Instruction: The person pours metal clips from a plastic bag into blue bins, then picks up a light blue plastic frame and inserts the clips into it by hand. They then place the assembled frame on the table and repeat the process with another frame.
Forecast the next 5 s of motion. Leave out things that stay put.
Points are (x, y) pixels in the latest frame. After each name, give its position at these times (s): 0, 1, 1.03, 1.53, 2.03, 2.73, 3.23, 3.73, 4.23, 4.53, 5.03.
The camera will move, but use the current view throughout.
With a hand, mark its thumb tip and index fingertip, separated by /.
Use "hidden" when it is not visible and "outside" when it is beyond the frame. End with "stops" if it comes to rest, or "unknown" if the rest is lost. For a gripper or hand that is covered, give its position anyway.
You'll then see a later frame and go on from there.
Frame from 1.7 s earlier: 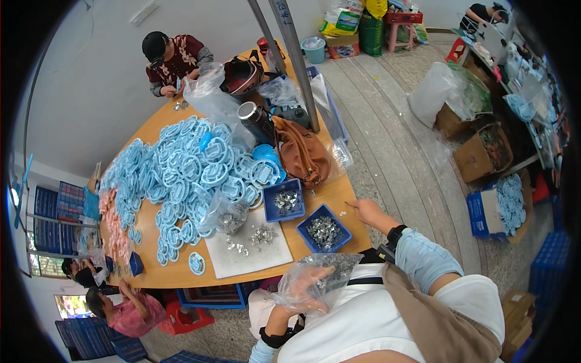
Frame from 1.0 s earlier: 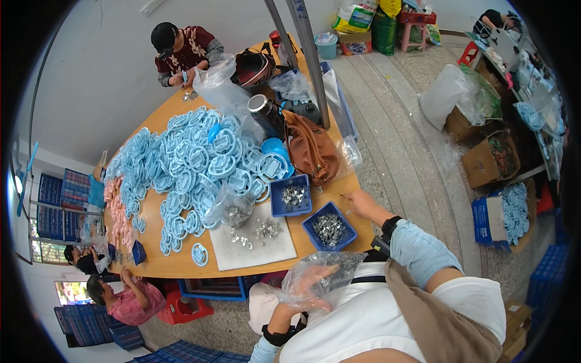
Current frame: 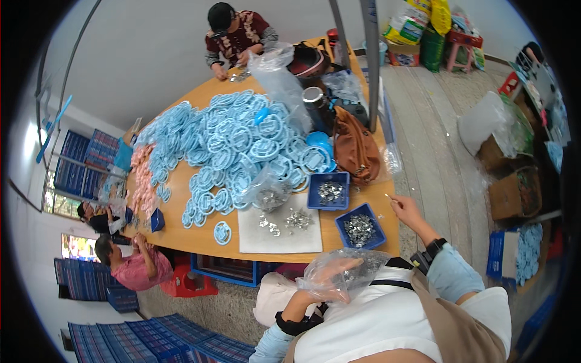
clear plastic bag of metal clips: (345, 274) (363, 265) (361, 266) (359, 273) (354, 272) (355, 261) (359, 263) (401, 252) (395, 242) (383, 242) (375, 263)
left hand: (348, 307)/(357, 260) (367, 279)/(370, 257) (367, 279)/(369, 257) (383, 285)/(385, 268) (375, 269)/(374, 257) (346, 244)/(354, 245) (349, 255)/(351, 258) (349, 224)/(349, 235) (359, 234)/(357, 221) (368, 259)/(363, 220) (347, 267)/(354, 255)
right hand: (391, 204)/(390, 199) (358, 262)/(353, 273) (357, 263)/(352, 273) (360, 261)/(349, 272) (354, 261)/(345, 268) (354, 249)/(345, 257) (360, 252)/(351, 263) (410, 244)/(401, 252) (397, 229)/(389, 233) (380, 227)/(371, 233) (374, 251)/(364, 250)

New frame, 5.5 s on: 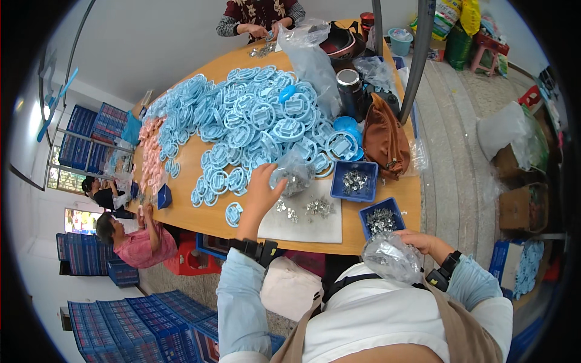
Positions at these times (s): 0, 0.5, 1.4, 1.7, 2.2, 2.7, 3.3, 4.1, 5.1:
clear plastic bag of metal clips: (392, 259) (375, 255) (358, 258) (358, 258) (356, 257) (359, 260) (362, 264) (359, 262) (370, 261)
left hand: (283, 178)/(275, 166) (285, 184)/(291, 180) (297, 186)/(292, 171) (294, 189)/(292, 170) (298, 187)/(295, 170) (302, 186)/(295, 173) (290, 178)/(291, 167) (287, 166)/(287, 168) (298, 167)/(299, 175)
right hand: (395, 244)/(385, 241) (381, 241)/(372, 235) (363, 242)/(355, 237) (363, 242)/(356, 237) (363, 243)/(355, 238) (364, 244)/(357, 240) (367, 247)/(360, 243) (365, 245)/(358, 241) (379, 245)/(371, 240)

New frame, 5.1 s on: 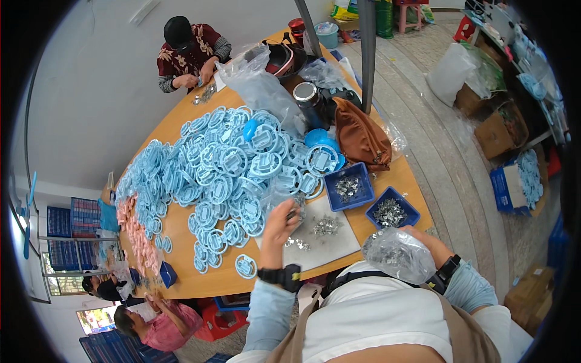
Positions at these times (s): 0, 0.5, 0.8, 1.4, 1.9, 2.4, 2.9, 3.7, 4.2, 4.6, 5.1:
clear plastic bag of metal clips: (398, 254) (406, 251) (411, 246) (467, 202) (470, 134) (474, 101) (425, 42) (303, 22) (275, 64) (283, 68) (265, 63)
smaller clear plastic bag of metal clips: (284, 207) (283, 217) (283, 212) (308, 191) (504, 161) (478, 93) (425, 34) (309, 18) (275, 64) (286, 71) (271, 63)
thin metal tool: hidden hidden hidden hidden hidden hidden hidden (327, 18) (285, 43) hidden hidden
left hand: (289, 199)/(293, 206) (333, 192)/(321, 177) (272, 215)/(256, 210) (300, 199)/(296, 197) (502, 164)/(510, 152) (479, 73)/(484, 67) (420, 12)/(419, 8) (292, 3)/(290, 5) (273, 45)/(273, 49) (289, 24)/(284, 36) (431, 75)/(432, 83)
right hand: (400, 237)/(390, 236) (403, 231)/(394, 234) (410, 236)/(400, 233) (473, 180)/(462, 176) (486, 130)/(475, 130) (468, 92)/(460, 93) (412, 26)/(407, 30) (322, 16)/(324, 22) (286, 41)/(283, 47) (288, 59)/(277, 62) (303, 48)/(301, 50)

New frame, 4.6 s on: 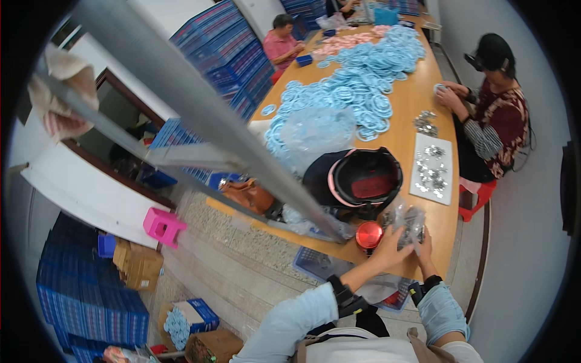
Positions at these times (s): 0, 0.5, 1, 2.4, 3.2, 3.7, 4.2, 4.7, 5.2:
clear plastic bag of metal clips: (409, 225) (430, 211) hidden hidden hidden hidden hidden hidden hidden
smaller clear plastic bag of metal clips: (400, 224) (428, 217) hidden hidden hidden hidden hidden hidden hidden
thin metal tool: hidden hidden hidden hidden hidden (236, 145) (237, 150) (254, 150) (246, 162)
left hand: (410, 247)/(400, 227) (244, 306)/(246, 304) (204, 260)/(208, 257) (219, 146)/(220, 149) (244, 118)/(245, 123) (251, 127)/(253, 128) (259, 134)/(261, 134) (255, 114)/(257, 114) (251, 125)/(254, 125)
right hand: (412, 236)/(421, 224) (422, 271)/(425, 269) (267, 273)/(275, 274) (206, 183)/(208, 179) (223, 157)/(226, 155) (234, 146)/(237, 144) (237, 149)/(238, 148) (254, 148)/(255, 149) (243, 157)/(245, 159)

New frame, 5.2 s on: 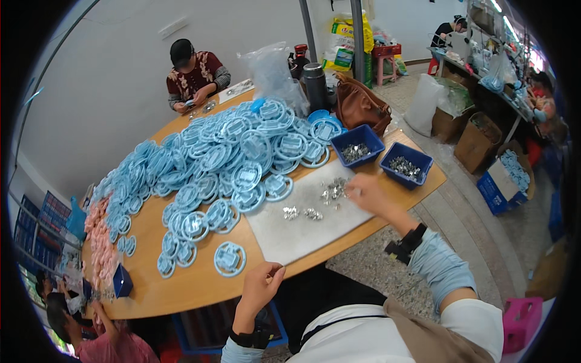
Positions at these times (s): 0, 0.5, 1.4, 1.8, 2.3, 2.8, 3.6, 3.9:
blue plastic bin of metal clips: (406, 165) (406, 165) (406, 165) (406, 165) (406, 165) (402, 165) (416, 162) (352, 165)
thin metal tool: (350, 172) (370, 123) (321, 210) (319, 216) (327, 200) (418, 151) (446, 146) hidden
left hand: (282, 271)/(279, 269) (286, 261)/(284, 262) (294, 219)/(290, 210) (299, 229)/(298, 222) (229, 255)/(217, 247) (236, 267)/(220, 251) (298, 249)/(277, 228) (333, 229)/(305, 208)
right hand: (350, 190)/(349, 187) (371, 133)/(371, 130) (323, 215)/(322, 207) (316, 220)/(316, 217) (328, 208)/(325, 201) (409, 155)/(411, 151) (436, 162)/(433, 154) (376, 153)/(371, 142)

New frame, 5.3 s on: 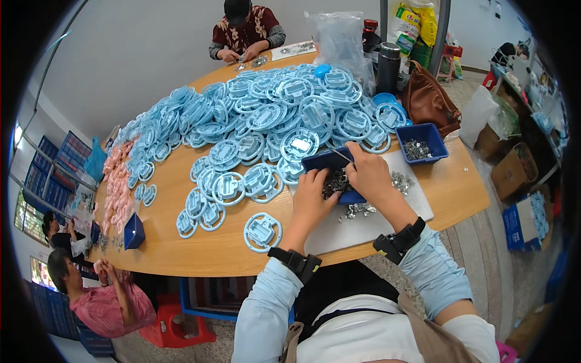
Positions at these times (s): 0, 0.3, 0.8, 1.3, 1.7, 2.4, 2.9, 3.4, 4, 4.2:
blue plastic bin of metal clips: (336, 175) (338, 176) (346, 171) (440, 170) (464, 183) (457, 176) stops
thin metal tool: (342, 155) (349, 155) (370, 149) hidden hidden hidden (391, 205) (353, 223) (340, 218) (315, 225)
handful of metal clips: (330, 186) (322, 189) (315, 202) (320, 201) stops
single metal clip: hidden hidden hidden hidden hidden hidden (315, 203) (332, 232) (321, 234) (300, 239)
left hand: (334, 190)/(326, 176) (327, 193)/(322, 178) (314, 206)/(308, 194) (269, 200)/(267, 194) (279, 194)/(277, 192) (311, 179)/(310, 175) (314, 194)/(313, 193) (327, 233)/(327, 233) (277, 235)/(254, 223) (274, 241)/(252, 224)
right hand: (354, 164)/(351, 146) (357, 164)/(355, 146) (369, 156)/(370, 140) (462, 173)/(461, 163) (480, 189)/(481, 190) (483, 184)/(494, 181) (385, 209)/(382, 200) (336, 235)/(335, 230) (326, 238)/(327, 236) (307, 244)/(308, 240)

